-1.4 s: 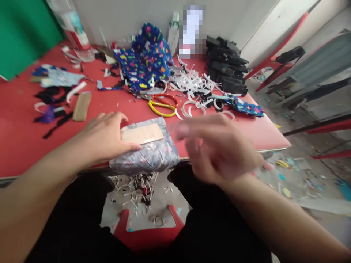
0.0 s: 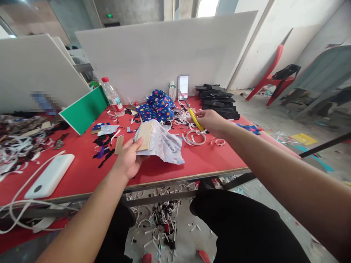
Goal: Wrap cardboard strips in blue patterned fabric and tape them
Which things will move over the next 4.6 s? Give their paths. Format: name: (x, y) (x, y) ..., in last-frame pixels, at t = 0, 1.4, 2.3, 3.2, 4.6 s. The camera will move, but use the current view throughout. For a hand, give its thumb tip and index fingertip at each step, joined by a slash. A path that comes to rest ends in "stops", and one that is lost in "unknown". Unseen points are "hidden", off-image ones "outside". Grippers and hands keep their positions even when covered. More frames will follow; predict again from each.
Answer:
tan cardboard strip: (144, 136) (145, 147) (145, 147) (145, 148) (150, 154)
blue patterned fabric piece: (160, 143) (162, 147) (162, 148) (155, 149) (160, 156)
red and yellow scissors: (194, 118) (165, 190) (166, 187) (168, 185) (178, 178)
left hand: (144, 139)/(144, 139) (143, 151)/(141, 145) (143, 151)/(141, 145) (143, 154)/(140, 144) (148, 162)/(143, 151)
right hand: (182, 117)/(188, 123) (162, 174)/(151, 194) (164, 172)/(153, 192) (165, 173)/(154, 189) (175, 171)/(161, 185)

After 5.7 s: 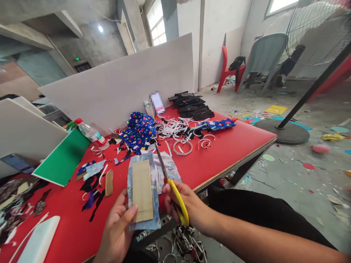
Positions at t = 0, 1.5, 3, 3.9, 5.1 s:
tan cardboard strip: (142, 191) (157, 195) (172, 193) (170, 191) (171, 185)
blue patterned fabric piece: (154, 191) (161, 200) (172, 193) (170, 198) (171, 187)
red and yellow scissors: (172, 191) (173, 147) stops
left hand: (138, 203)/(133, 186) (148, 196)/(148, 189) (159, 221)/(163, 207) (174, 218)/(180, 213) (193, 219)/(179, 189)
right hand: (163, 178)/(164, 193) (167, 185)/(162, 171) (190, 194)/(190, 196) (185, 188)/(192, 193) (188, 180)/(192, 182)

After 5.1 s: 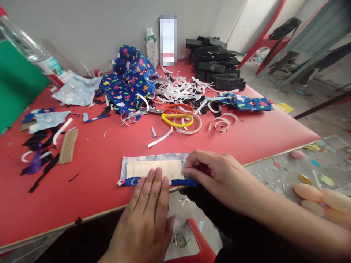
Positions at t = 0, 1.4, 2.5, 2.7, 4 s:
tan cardboard strip: (156, 169) (145, 167) (124, 186) (141, 177) (136, 194)
blue patterned fabric piece: (156, 172) (144, 173) (127, 192) (142, 179) (134, 191)
left hand: (174, 213)/(168, 179) (138, 231)/(141, 215) (131, 165)/(141, 164) (139, 197)/(134, 182) (100, 216)/(113, 213)
right hand: (184, 169)/(189, 174) (155, 181)/(151, 148) (163, 181)/(147, 182) (162, 179)/(156, 179) (169, 198)/(164, 201)

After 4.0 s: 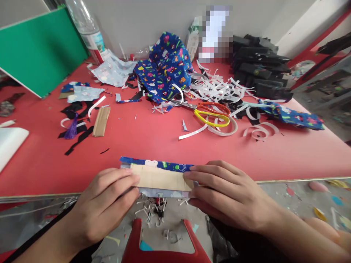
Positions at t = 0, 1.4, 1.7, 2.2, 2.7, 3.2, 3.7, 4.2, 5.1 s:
tan cardboard strip: (162, 178) (162, 171) (162, 172) (164, 171) (161, 170) (161, 166) (162, 166) (162, 167) (164, 165)
blue patterned fabric piece: (161, 175) (161, 171) (160, 172) (161, 171) (158, 170) (159, 166) (159, 166) (159, 166) (162, 166)
left hand: (126, 190)/(138, 191) (135, 174)/(140, 179) (167, 216)/(174, 201) (163, 199)/(156, 171) (175, 204)/(175, 179) (162, 197)/(160, 177) (175, 198)/(174, 178) (172, 196)/(182, 176) (184, 206)/(186, 180)
right hand: (196, 191)/(192, 192) (191, 176)/(198, 188) (191, 176)/(199, 190) (190, 177)/(199, 190) (191, 177)/(199, 189) (191, 174)/(197, 189) (189, 176)/(199, 190) (191, 176)/(196, 184) (199, 159)/(189, 159)

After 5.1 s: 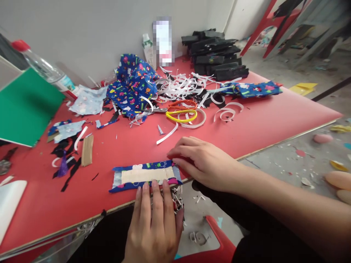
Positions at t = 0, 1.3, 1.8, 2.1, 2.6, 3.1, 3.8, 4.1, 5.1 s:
tan cardboard strip: (148, 175) (147, 171) (152, 163) (153, 166) (145, 188) (139, 179) (146, 173) (145, 166) (143, 147)
blue patterned fabric piece: (146, 175) (146, 172) (151, 164) (153, 166) (145, 186) (138, 176) (145, 171) (144, 165) (143, 147)
left hand: (177, 206)/(168, 182) (170, 197)/(176, 178) (169, 202)/(166, 181) (155, 212)/(158, 191) (131, 176)/(150, 190) (111, 147)/(134, 168) (132, 152)/(148, 171) (133, 150)/(150, 159) (150, 159)/(156, 149)
right hand: (174, 159)/(169, 161) (182, 172)/(187, 176) (164, 156)/(164, 151) (154, 157)/(166, 170) (138, 157)/(152, 175) (133, 149)/(146, 165) (140, 139)/(153, 159) (141, 137)/(149, 152) (144, 133)/(154, 151)

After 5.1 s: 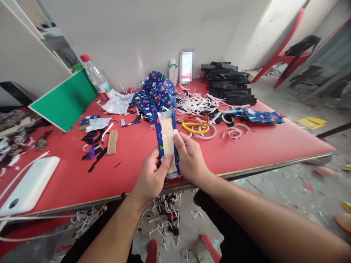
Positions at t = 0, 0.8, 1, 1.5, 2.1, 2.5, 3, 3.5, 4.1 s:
tan cardboard strip: (168, 144) (150, 137) (172, 148) (181, 138) hidden hidden hidden hidden (156, 144)
blue patterned fabric piece: (168, 144) (150, 138) (172, 148) (181, 138) (176, 138) (177, 144) (176, 134) (179, 131) (157, 145)
left hand: (174, 154)/(177, 148) (156, 145)/(158, 146) (170, 153)/(173, 153) (176, 154)/(177, 168) (174, 172)/(171, 170) (145, 168)/(160, 176) (210, 216)/(207, 181) (171, 170)/(178, 162) (152, 148)/(154, 144)
right hand: (174, 133)/(176, 149) (166, 145)/(167, 144) (177, 129)/(177, 143) (188, 121)/(186, 138) (177, 135)/(163, 133) (183, 137)/(158, 138) (182, 131)/(164, 131) (166, 140)/(175, 129) (171, 151)/(162, 142)

